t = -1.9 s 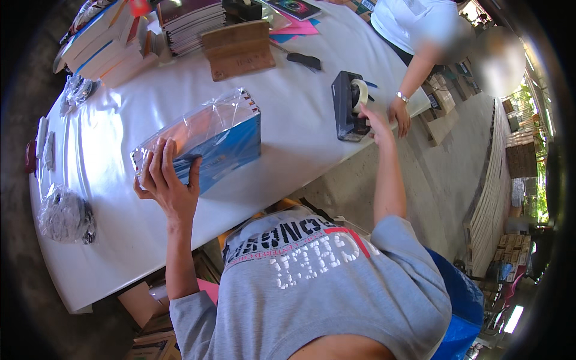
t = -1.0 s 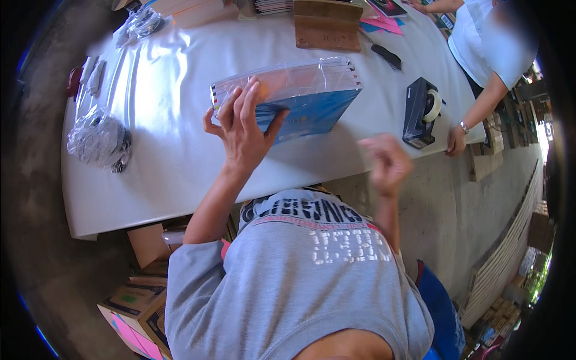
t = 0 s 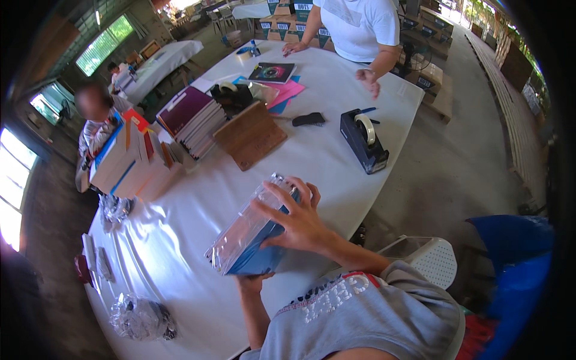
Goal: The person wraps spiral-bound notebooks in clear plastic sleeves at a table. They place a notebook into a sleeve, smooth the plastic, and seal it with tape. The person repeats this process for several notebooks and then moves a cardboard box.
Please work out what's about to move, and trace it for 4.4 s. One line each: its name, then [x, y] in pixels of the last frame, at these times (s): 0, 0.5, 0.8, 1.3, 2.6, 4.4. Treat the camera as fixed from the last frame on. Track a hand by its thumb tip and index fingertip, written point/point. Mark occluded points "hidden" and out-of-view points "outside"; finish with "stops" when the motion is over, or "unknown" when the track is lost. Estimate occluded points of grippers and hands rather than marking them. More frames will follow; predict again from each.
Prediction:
plastic-wrapped pack of spiral notebooks: [255, 229] [321, 169] [360, 86] [341, 62] hidden hidden
blue-handled cutting pliers: [369, 114] [369, 114] [369, 114] hidden [329, 111] [262, 235]
long white paper package of black coils: outside outside outside outside outside [266, 354]
left hand: [228, 260]/[245, 248] [222, 222]/[200, 197] [279, 51]/[270, 42] [288, 91]/[290, 88] [325, 197]/[296, 192] [274, 343]/[280, 359]
right hand: [267, 235]/[266, 196] [376, 120]/[330, 106] [401, 85]/[373, 77] [377, 58]/[367, 53] [328, 125]/[317, 110] [266, 234]/[260, 222]

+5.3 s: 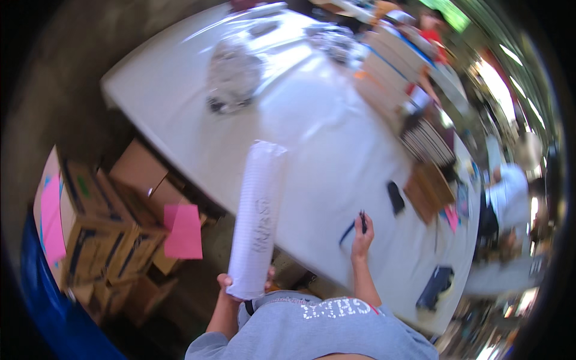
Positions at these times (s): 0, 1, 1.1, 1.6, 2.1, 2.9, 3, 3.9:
blue-handled cutting pliers: [356, 226] [401, 240] [403, 239] [405, 230] [381, 294] [409, 277] stops
long white paper package of black coils: [256, 219] [398, 245] [397, 247] [397, 248] [395, 249] [388, 254] stops
left hand: [227, 282]/[268, 257] [375, 262]/[380, 236] [372, 261]/[378, 238] [375, 264]/[379, 238] [377, 251]/[375, 233] [385, 232]/[390, 206] [384, 231]/[390, 208] [380, 230]/[391, 208]
right hand: [361, 220]/[363, 217] [400, 231]/[398, 226] [405, 227]/[403, 221] [406, 218]/[404, 213] [379, 279]/[377, 275] [384, 238]/[399, 213] [384, 239]/[398, 215] [382, 232]/[394, 217]

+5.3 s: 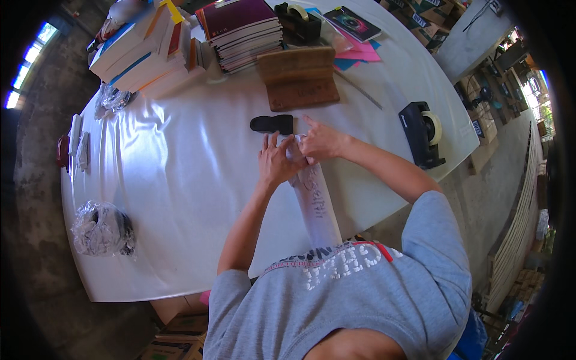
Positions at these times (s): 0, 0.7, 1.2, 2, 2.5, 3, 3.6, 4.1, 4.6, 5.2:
torn scrap of white paper: hidden hidden hidden hidden hidden hidden hidden hidden [330, 238] [374, 200]
left hand: [301, 158]/[288, 137] [291, 142]/[284, 140] [299, 171]/[300, 147] [316, 188]/[306, 168] [320, 201]/[314, 172] [319, 209]/[312, 180] [320, 197]/[321, 191] [330, 244]/[326, 240] [323, 246]/[319, 204] [313, 150]/[280, 129]
right hand: [310, 156]/[311, 147] [306, 149]/[305, 139] [311, 166]/[306, 152] [314, 165]/[311, 163] [322, 185]/[320, 175] [328, 189]/[322, 174] [337, 184]/[334, 176] [336, 229]/[327, 213] [333, 243]/[330, 234] [377, 193]/[381, 182]

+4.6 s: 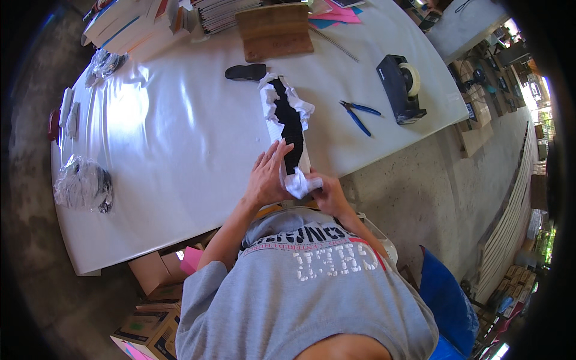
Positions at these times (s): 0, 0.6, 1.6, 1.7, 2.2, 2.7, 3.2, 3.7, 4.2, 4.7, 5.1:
long white paper package of black coils: [288, 133] [288, 133] [307, 118] [310, 111] [309, 105] stops
torn scrap of white paper: [302, 184] [350, 144] [338, 103] [347, 95] hidden hidden hidden hidden hidden hidden hidden
left hand: [295, 193]/[289, 143] [286, 93]/[254, 75] [276, 65]/[255, 55] [300, 70]/[272, 54] [351, 57]/[342, 41] [199, 201]/[222, 187] [137, 297]/[140, 291] [86, 160]/[83, 162] [106, 124]/[96, 87] [501, 211]/[516, 200] [473, 179]/[474, 174]
right hand: [306, 191]/[302, 179] [352, 136]/[356, 125] [331, 72]/[329, 86] [356, 66]/[348, 85] [361, 81]/[334, 58] [233, 222]/[197, 168] [190, 206]/[170, 192] [226, 220]/[214, 203] [220, 235]/[208, 223] [393, 193]/[391, 182] [454, 204]/[457, 198]

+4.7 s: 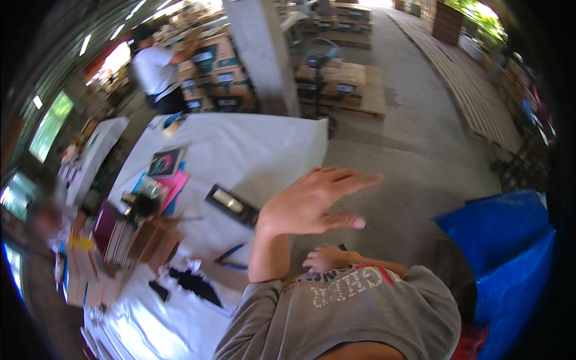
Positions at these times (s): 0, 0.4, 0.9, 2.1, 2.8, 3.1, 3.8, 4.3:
left hand: [363, 232]/[380, 182] [382, 155]/[381, 147] [367, 100]/[364, 101] [379, 116]/[373, 120] [414, 115]/[414, 122] [409, 113]/[407, 118] [369, 91]/[365, 95] [357, 91]/[356, 97]
right hand: [313, 274]/[306, 267] [385, 201]/[385, 191] [425, 193]/[424, 195] [406, 98]/[404, 99] [390, 75]/[387, 76] [401, 82]/[400, 85] [360, 70]/[359, 71] [354, 72]/[356, 74]

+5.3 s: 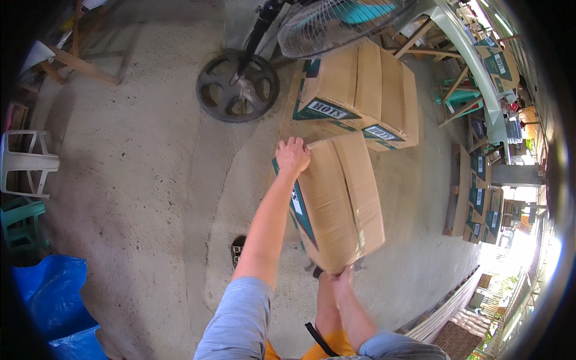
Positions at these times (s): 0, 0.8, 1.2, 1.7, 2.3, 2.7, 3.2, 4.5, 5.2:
HOTS cardboard box: [335, 200] [313, 206] [303, 204] [311, 196] [321, 202] [321, 221] [317, 223] [23, 201] hidden
left hand: [307, 147]/[300, 144] [270, 250]/[269, 255] [250, 250]/[255, 249] [257, 220]/[263, 221] [277, 235]/[272, 234] [277, 263]/[276, 261] [291, 268]/[291, 265] [26, 266]/[44, 269] unknown
right hand: [351, 262]/[342, 258] [352, 248]/[350, 247] [347, 235]/[339, 239] [334, 226]/[327, 229] [357, 220]/[349, 223] [373, 233]/[364, 237] [386, 222]/[376, 227] [89, 323]/[82, 273] unknown

